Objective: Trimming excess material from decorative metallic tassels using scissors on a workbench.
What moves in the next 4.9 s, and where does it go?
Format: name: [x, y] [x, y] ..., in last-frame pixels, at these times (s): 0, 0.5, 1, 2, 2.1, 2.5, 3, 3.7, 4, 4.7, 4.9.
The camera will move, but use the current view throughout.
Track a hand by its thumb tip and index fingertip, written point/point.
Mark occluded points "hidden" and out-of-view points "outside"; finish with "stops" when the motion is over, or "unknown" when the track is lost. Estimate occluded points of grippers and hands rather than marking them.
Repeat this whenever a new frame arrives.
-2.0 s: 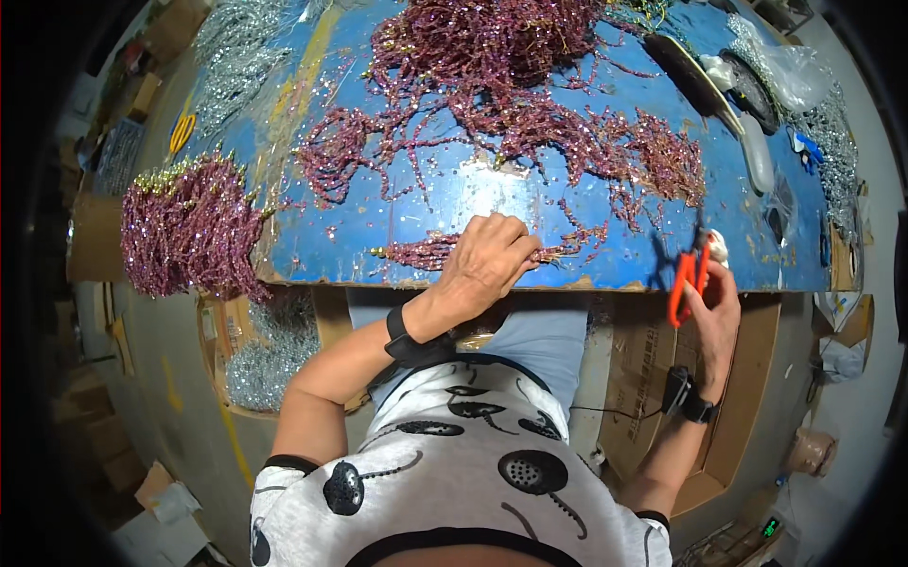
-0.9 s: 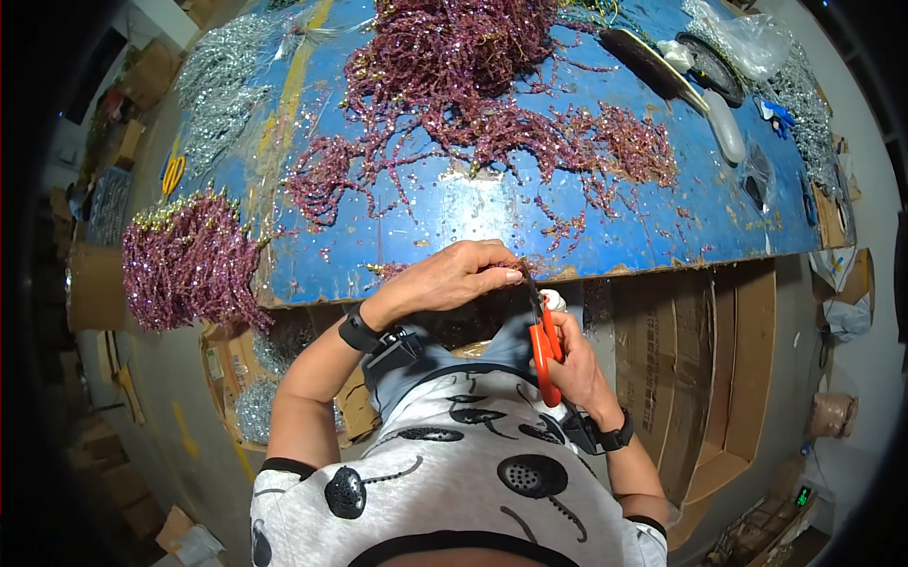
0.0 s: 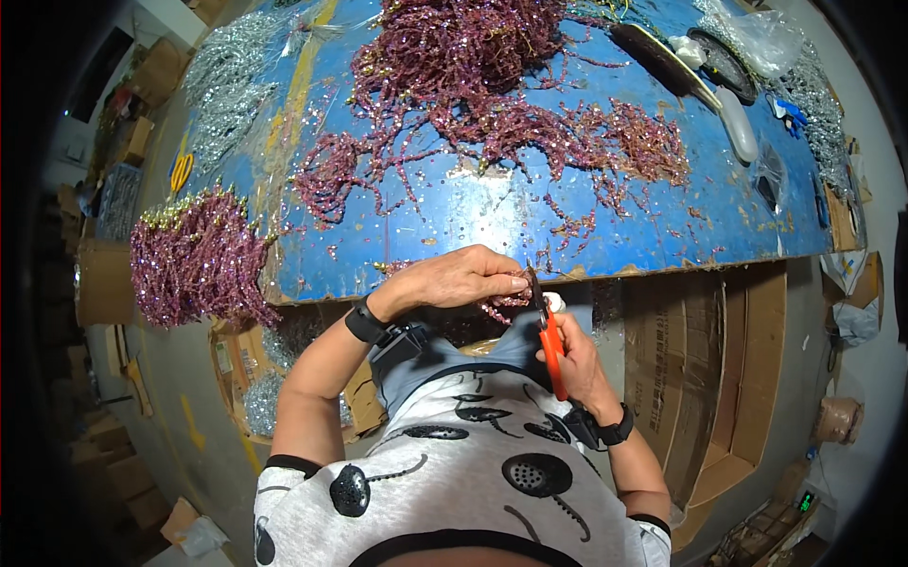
orange-red handled scissors: [548, 332] [562, 335] [537, 331] [532, 324] [534, 325] [536, 324] [545, 322] [551, 258] [564, 269] [563, 272] [559, 285]
pink metallic tassel: [490, 295] [480, 279] [472, 274] [465, 275] [465, 275] [466, 276] [465, 274] [473, 272] [478, 280] [471, 271] [466, 271]
left hand: [524, 283]/[521, 298] [503, 254]/[515, 241] [487, 244]/[505, 221] [491, 254]/[498, 225] [489, 257]/[496, 227] [488, 261]/[495, 223] [486, 246]/[490, 216] [500, 266]/[509, 252] [505, 265]/[509, 257] [479, 232]/[486, 220] [475, 228]/[481, 212]
right hand: [531, 354]/[544, 321] [539, 367]/[554, 324] [518, 366]/[544, 312] [516, 357]/[547, 307] [516, 358]/[546, 308] [525, 358]/[548, 313] [541, 344]/[557, 309] [516, 279]/[540, 251] [523, 281]/[542, 254] [526, 282]/[548, 262] [532, 305]/[561, 276]

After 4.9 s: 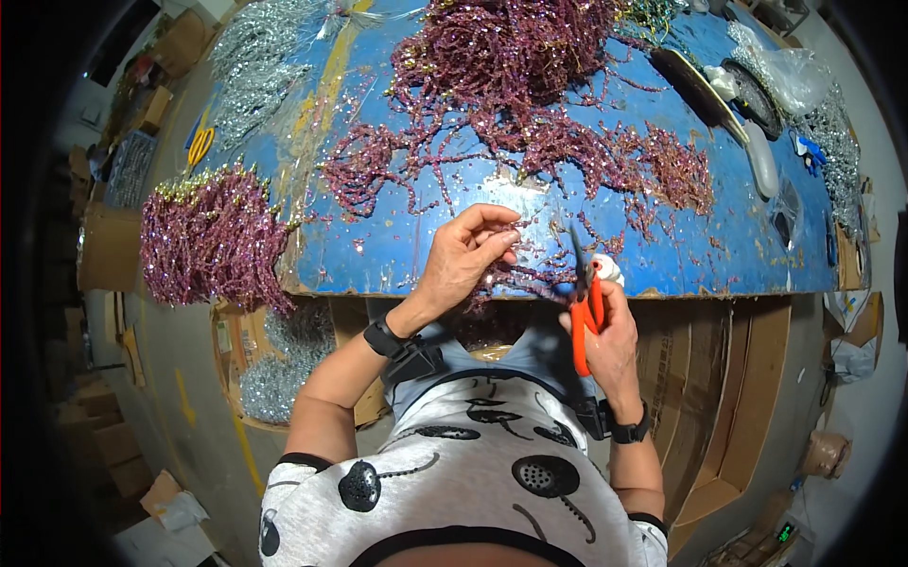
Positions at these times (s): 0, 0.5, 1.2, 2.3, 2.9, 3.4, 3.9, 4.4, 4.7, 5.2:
orange-red handled scissors: [585, 301] [559, 329] [559, 320] [559, 320] [569, 323] [553, 329] [553, 325] [663, 278] [678, 254] [676, 254]
pink metallic tassel: [497, 278] [495, 280] [501, 280] [496, 286] [498, 285] [496, 287] [498, 287] [508, 274] [508, 274] [479, 337]
left hand: [510, 236]/[517, 220] [514, 242]/[520, 226] [518, 250]/[527, 231] [509, 262]/[513, 231] [507, 260]/[503, 223] [503, 258]/[497, 219] [510, 270]/[507, 230] [481, 259]/[491, 230] [418, 310]/[421, 272] [456, 356]/[462, 340]
right hand: [557, 317]/[587, 292] [541, 352]/[573, 318] [542, 342]/[576, 312] [540, 346]/[577, 309] [545, 348]/[584, 308] [535, 355]/[573, 311] [541, 348]/[572, 315] [649, 291]/[676, 272] [677, 272]/[697, 246] [472, 373]/[474, 284]

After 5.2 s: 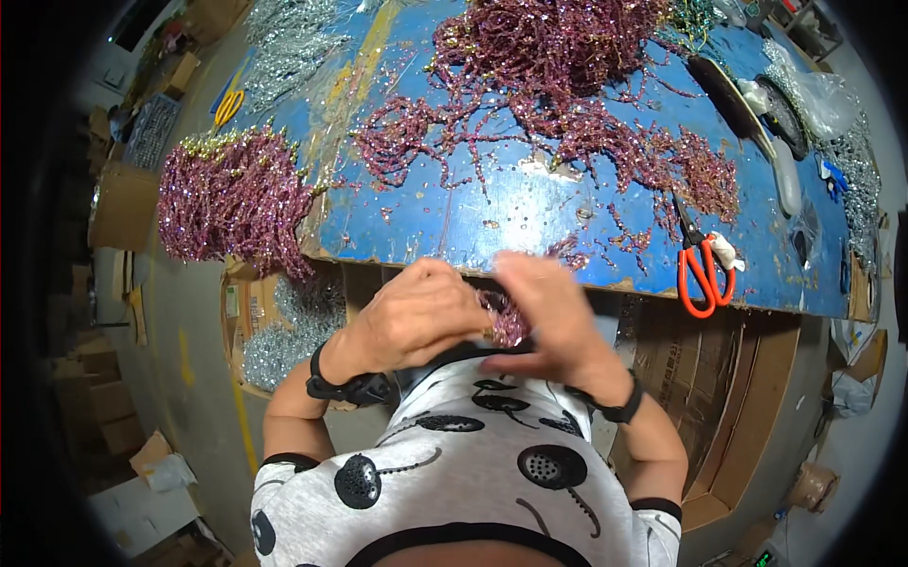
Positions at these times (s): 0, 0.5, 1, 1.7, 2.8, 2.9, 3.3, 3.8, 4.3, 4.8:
orange-red handled scissors: [698, 257] [698, 257] [698, 257] [698, 257] [698, 257] [698, 257] [698, 257] [694, 255] [722, 296] [593, 334]
pink metallic tassel: [499, 318] [511, 259] [501, 229] [499, 239] [514, 252] [515, 251] [516, 250] [519, 247] [506, 245] [504, 245]
left hand: [476, 333]/[485, 318] [404, 247]/[407, 235] [412, 242]/[418, 231] [405, 246]/[412, 240] [418, 248]/[429, 241] [417, 248]/[428, 240] [419, 247]/[430, 239] [450, 244]/[460, 228] [577, 265]/[583, 242] [574, 256]/[576, 245]
right hand: [489, 353]/[502, 261] [601, 292]/[587, 275] [558, 261]/[573, 209] [557, 246]/[562, 213] [609, 270]/[616, 262] [621, 269]/[627, 260] [633, 269]/[640, 257] [695, 290]/[718, 270] [709, 316]/[719, 300] [568, 376]/[601, 316]

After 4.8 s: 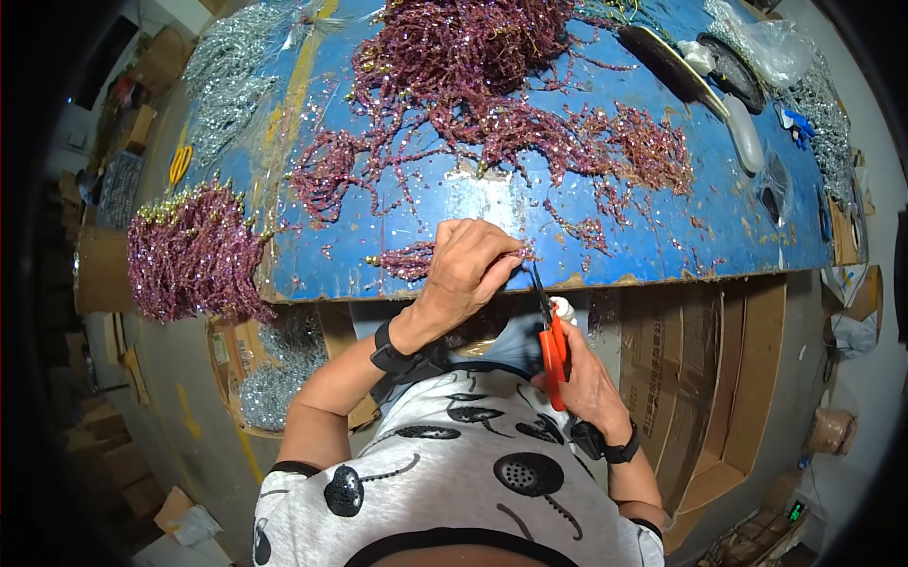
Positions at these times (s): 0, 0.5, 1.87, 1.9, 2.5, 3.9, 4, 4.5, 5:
orange-red handled scissors: [550, 335] [546, 335] [646, 284] [646, 277] [656, 265] [657, 216] stops
pink metallic tassel: [443, 261] [440, 265] [380, 305] [365, 310] hidden hidden hidden hidden hidden
pink metallic tassel: [326, 172] [326, 172] [326, 172] [326, 172] [326, 172] [492, 302] [496, 306] [490, 313] [490, 328]
left hand: [515, 260]/[514, 249] [520, 273]/[521, 263] [370, 299]/[367, 282] [352, 304]/[352, 287] [295, 192]/[297, 188] [409, 295]/[415, 277] [411, 300]/[417, 283] [423, 312]/[428, 294] [420, 336]/[425, 319]
right hand: [535, 379]/[558, 314] [533, 352]/[550, 320] [648, 294]/[631, 283] [656, 289]/[635, 280] [653, 283]/[663, 251] [547, 329]/[540, 290] [552, 334]/[551, 287] [534, 326]/[551, 276] [574, 333]/[579, 324]

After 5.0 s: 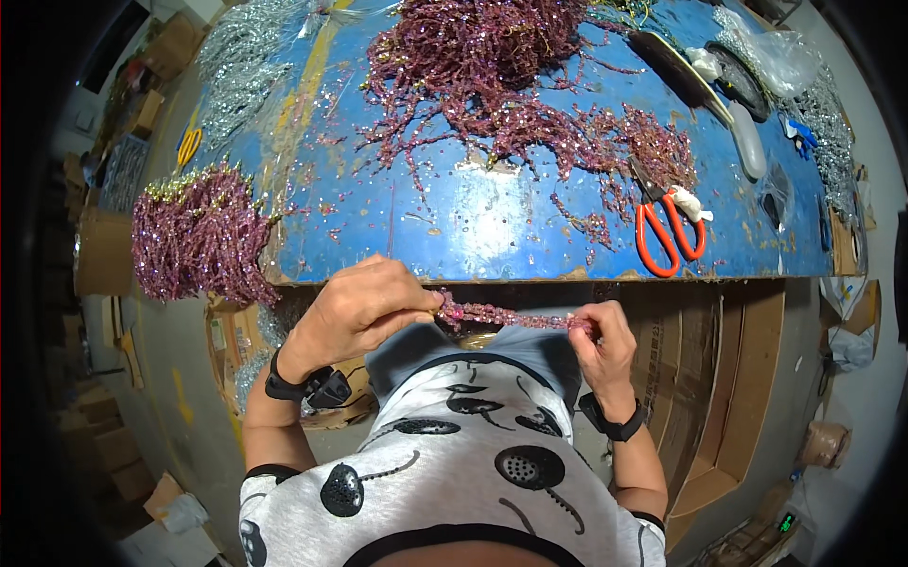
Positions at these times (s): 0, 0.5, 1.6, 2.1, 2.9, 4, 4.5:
orange-red handled scissors: [663, 217] [663, 217] [663, 217] [663, 217] [663, 217] [659, 219] [688, 271]
pink metallic tassel: [497, 315] [464, 298] [459, 248] [460, 248] [470, 249] stops
left hand: [428, 319]/[434, 302] [401, 294]/[404, 278] [375, 254]/[378, 244] [382, 260]/[388, 253] [377, 258]/[385, 250] [520, 277]/[527, 226] [525, 253]/[526, 239]
right hand: [577, 327]/[582, 318] [560, 349]/[569, 349] [548, 260]/[526, 226] [545, 262]/[543, 233] [567, 257]/[566, 238] [660, 241]/[682, 220] [668, 293]/[679, 267]

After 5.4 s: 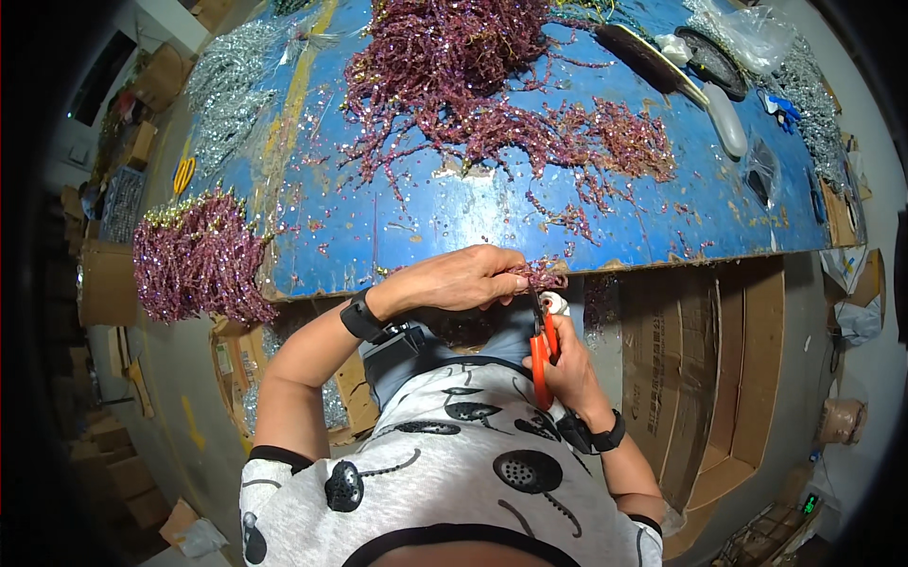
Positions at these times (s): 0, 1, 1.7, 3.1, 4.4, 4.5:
pink metallic tassel: [485, 278] [502, 290] [504, 300] [483, 277] stops
left hand: [529, 281]/[509, 292] [528, 288]/[520, 306] [531, 293]/[518, 316] [503, 271]/[514, 257] stops
right hand: [519, 365]/[541, 322] [520, 381]/[547, 317] [532, 350]/[537, 333] [530, 371]/[549, 328] [527, 358]/[541, 328] [528, 357]/[541, 329]

